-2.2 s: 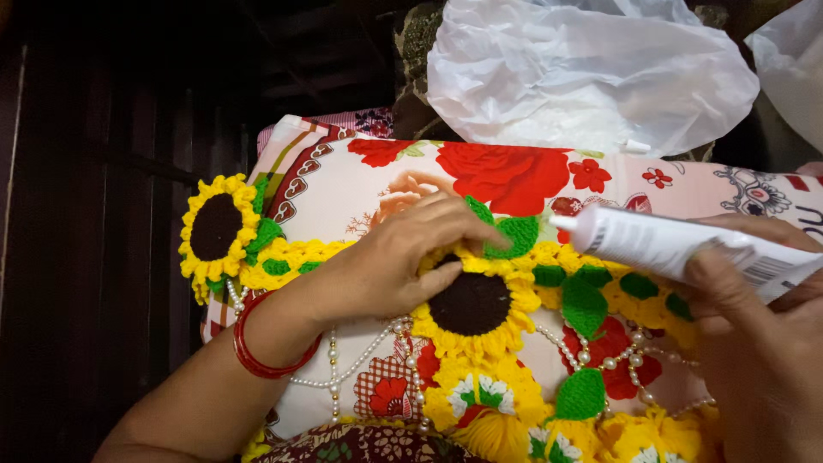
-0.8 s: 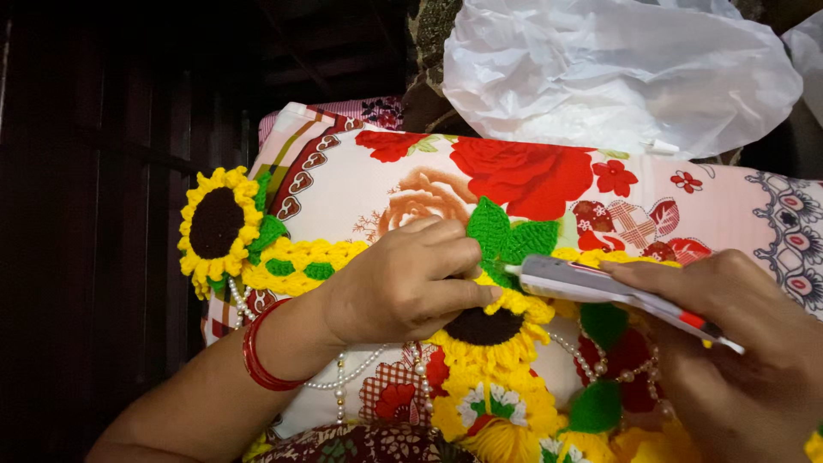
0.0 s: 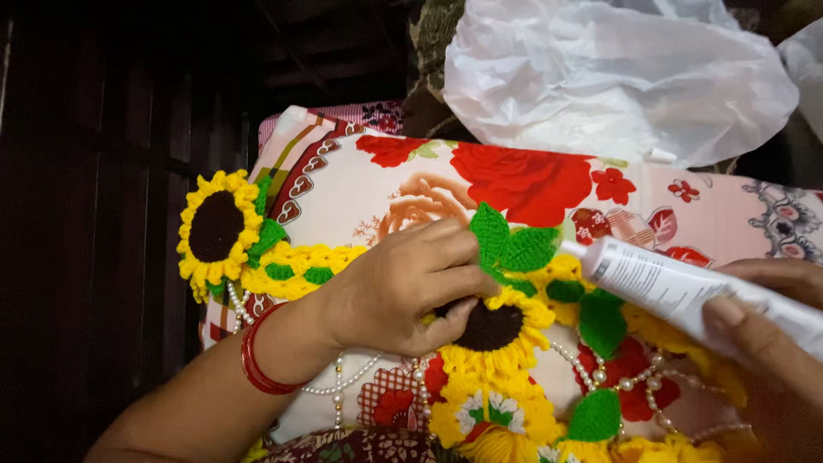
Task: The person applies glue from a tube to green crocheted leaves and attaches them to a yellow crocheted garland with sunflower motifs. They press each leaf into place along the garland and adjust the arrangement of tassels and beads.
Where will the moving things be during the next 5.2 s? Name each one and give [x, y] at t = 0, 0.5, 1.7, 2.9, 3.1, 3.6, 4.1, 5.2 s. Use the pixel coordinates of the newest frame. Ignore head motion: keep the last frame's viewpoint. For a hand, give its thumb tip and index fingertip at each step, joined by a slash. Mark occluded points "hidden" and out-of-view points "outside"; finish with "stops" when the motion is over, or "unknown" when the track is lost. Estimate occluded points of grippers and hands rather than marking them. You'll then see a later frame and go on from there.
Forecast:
white glue tube: [694, 296] [723, 321] [600, 222] [584, 269] [556, 275] [572, 230] [569, 227] [537, 209]
yellow crocheted sunflower garland: [486, 322] [485, 315] [486, 327] [496, 314] [500, 313] [497, 308] [498, 308] [492, 313]
green crocheted leaf: [530, 250] [530, 250] [525, 266] [528, 247] [533, 247] [526, 248] [524, 247] [559, 266]
left hand: [468, 305]/[486, 293] [484, 286]/[501, 258] [464, 309]/[476, 302] [467, 317]/[505, 278] [489, 325]/[502, 284] [484, 325]/[502, 288] [483, 325]/[500, 290] [498, 313]/[472, 267]
right hand: [710, 314]/[718, 291] [714, 364]/[713, 290] [544, 267]/[553, 248] [542, 290]/[560, 266] [541, 296]/[549, 271] [538, 255]/[566, 249] [540, 251]/[568, 245] [513, 250]/[514, 228]

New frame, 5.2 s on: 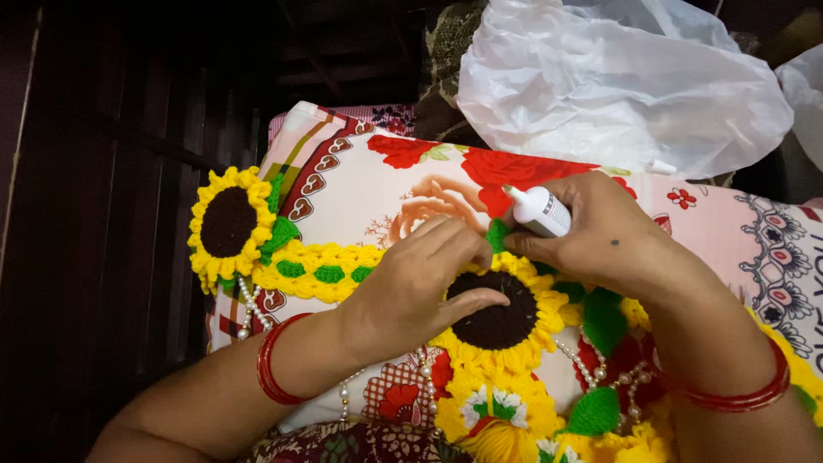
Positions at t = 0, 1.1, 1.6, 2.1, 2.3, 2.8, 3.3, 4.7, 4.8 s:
white glue tube: [540, 211] [545, 242] outside outside outside [713, 448] outside [482, 342] [476, 343]
yellow crocheted sunflower garland: [494, 309] [498, 298] [516, 291] [516, 291] [516, 291] [516, 291] [516, 291] [485, 284] [484, 288]
left hand: [504, 305]/[480, 261] [483, 292]/[501, 272] [486, 346]/[519, 292] [505, 391]/[540, 310] [474, 402]/[549, 336] [473, 386]/[549, 362] [483, 370]/[543, 337] [401, 350]/[392, 330] [399, 350]/[393, 330]
right hand: [516, 249]/[517, 229] [527, 267]/[548, 242] [789, 335]/[804, 320] [711, 439]/[722, 450] [776, 455]/[719, 396] outside/[712, 384] outside/[602, 437] [475, 352]/[485, 319] [471, 355]/[476, 321]

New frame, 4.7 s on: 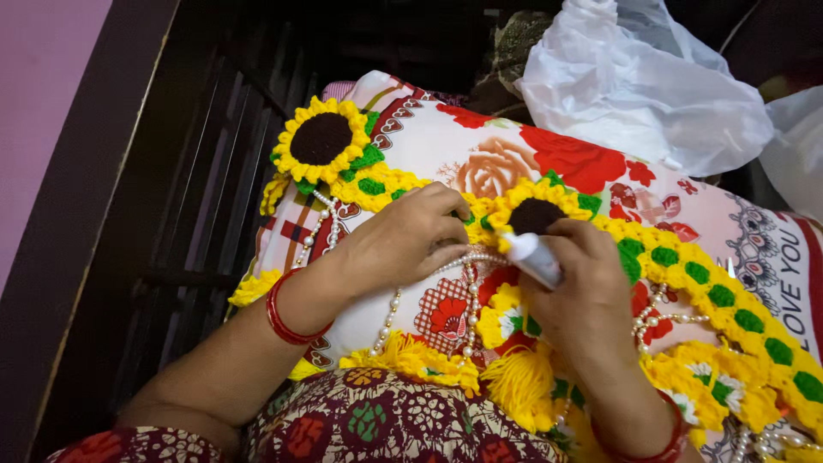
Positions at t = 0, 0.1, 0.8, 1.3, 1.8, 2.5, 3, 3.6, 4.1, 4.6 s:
white glue tube: [534, 258] [528, 259] [769, 307] [717, 307] [704, 324] [639, 220] [568, 206] [559, 209] [734, 228] [673, 197]
yellow crocheted sunflower garland: [536, 219] [535, 221] [584, 244] [588, 234] [588, 234] [558, 235] [537, 231] [535, 228] [572, 225] [557, 226]
left hand: [466, 257]/[460, 241] [464, 257]/[459, 242] [551, 273]/[573, 242] [554, 301]/[589, 246] [560, 270]/[591, 235] [478, 252]/[482, 234] [489, 276]/[486, 247] [480, 258]/[482, 251] [502, 231]/[499, 219] [535, 228]/[525, 170]
right hand: [525, 268]/[540, 238] [521, 271]/[532, 239] [691, 308]/[700, 287] [667, 321]/[669, 290] [706, 359]/[710, 301] [571, 298]/[592, 251] [523, 277]/[545, 229] [524, 266]/[543, 235] [658, 262]/[683, 223] [608, 237]/[632, 218]

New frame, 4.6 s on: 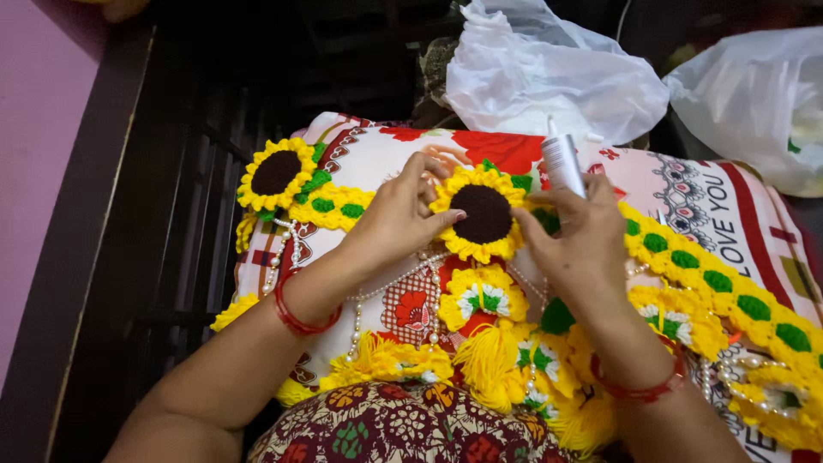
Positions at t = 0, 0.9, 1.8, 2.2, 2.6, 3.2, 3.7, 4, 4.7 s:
white glue tube: [563, 170] [554, 169] [638, 269] [721, 290] outside [791, 303] [672, 261] [706, 263] [711, 266]
green crocheted leaf: [557, 316] [557, 316] [557, 316] [557, 316] [557, 316] [566, 304] [593, 297] [621, 284] [627, 291]
green crocheted leaf: [547, 221] [547, 221] [547, 221] [547, 221] [547, 221] [547, 221] [547, 221] [564, 244] [563, 239]
left hand: [461, 218]/[443, 172] [445, 206]/[456, 188] [480, 244]/[493, 209] [488, 235]/[500, 212] [513, 262]/[515, 236] [566, 323]/[570, 301] [589, 299]/[620, 230] [575, 239]/[576, 218] [578, 263]/[586, 241]
right hand: [522, 214]/[538, 194] [518, 209]/[532, 203] [641, 283]/[658, 260] [748, 299]/[724, 275] outside/[817, 287] [791, 347]/outside [618, 305]/[627, 287] [653, 294]/[654, 290] [663, 300]/[660, 296]

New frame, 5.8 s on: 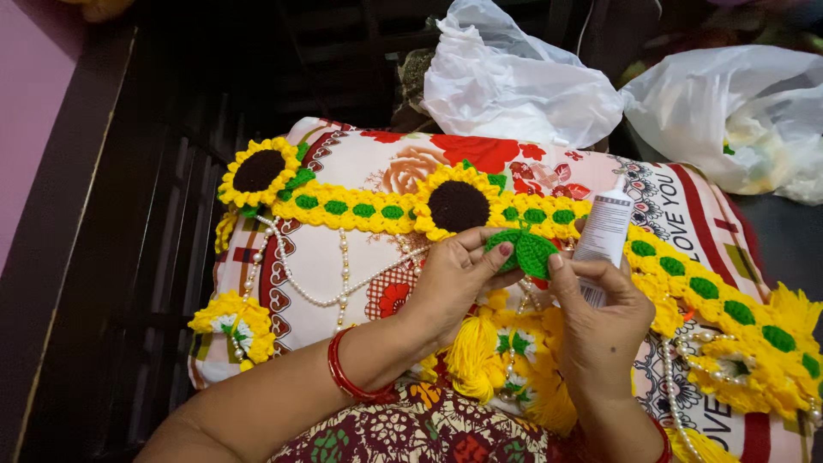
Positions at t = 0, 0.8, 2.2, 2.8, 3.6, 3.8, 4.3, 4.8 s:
white glue tube: [602, 240] [563, 239] [533, 226] [503, 199] [490, 201] [492, 202] [478, 192] [505, 206]
yellow crocheted sunflower garland: [459, 206] [459, 206] [450, 206] [456, 202] [453, 203] [451, 203] [439, 207] [453, 207]
green crocheted leaf: [538, 256] [513, 294] [497, 268] [476, 249] [472, 241] stops
green crocheted leaf: [504, 248] [494, 266] [441, 211] [416, 202] [418, 186] [417, 188] [421, 202] [416, 209]
left hand: [507, 244]/[521, 235] [508, 283]/[515, 246] [428, 253]/[448, 219] [436, 203]/[433, 194] [437, 188]/[432, 188] [436, 189]/[431, 190] [433, 229]/[437, 197] [435, 225]/[433, 207]
right hand: [555, 263]/[557, 264] [529, 280]/[534, 269] [514, 269]/[516, 259] [491, 246]/[495, 233] [464, 253]/[476, 231] [469, 252]/[480, 231] [472, 234]/[476, 219] [519, 221]/[524, 217]

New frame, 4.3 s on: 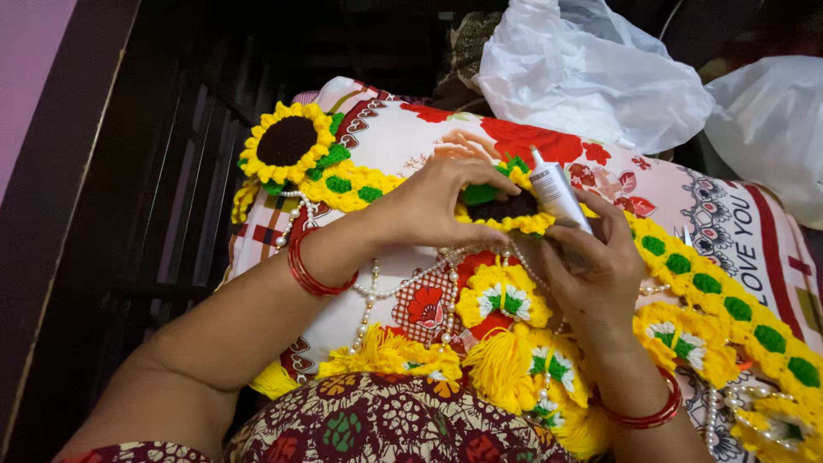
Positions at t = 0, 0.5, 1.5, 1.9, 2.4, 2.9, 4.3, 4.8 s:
white glue tube: [558, 198] [581, 215] [615, 194] stops
yellow crocheted sunflower garland: [505, 206] [518, 206] [519, 199] [509, 192] stops
green crocheted leaf: [533, 252] [532, 252] [527, 241] [529, 244] [523, 256] [537, 233] [514, 234] [528, 236]
green crocheted leaf: [481, 194] [473, 201] hidden hidden hidden hidden hidden [492, 174]
left hand: [497, 232]/[506, 196] [498, 226]/[496, 204] [518, 212]/[513, 189] [515, 187]/[504, 168] [515, 187]/[500, 174] [516, 188]/[503, 169] [514, 200]/[505, 173] [482, 177]/[514, 144]
right hand: [538, 242]/[547, 226] [591, 232]/[598, 230] [538, 263]/[536, 233] [520, 272]/[505, 239] [522, 274]/[539, 248] [546, 248]/[550, 237] [521, 235]/[525, 223] [528, 197]/[539, 182]

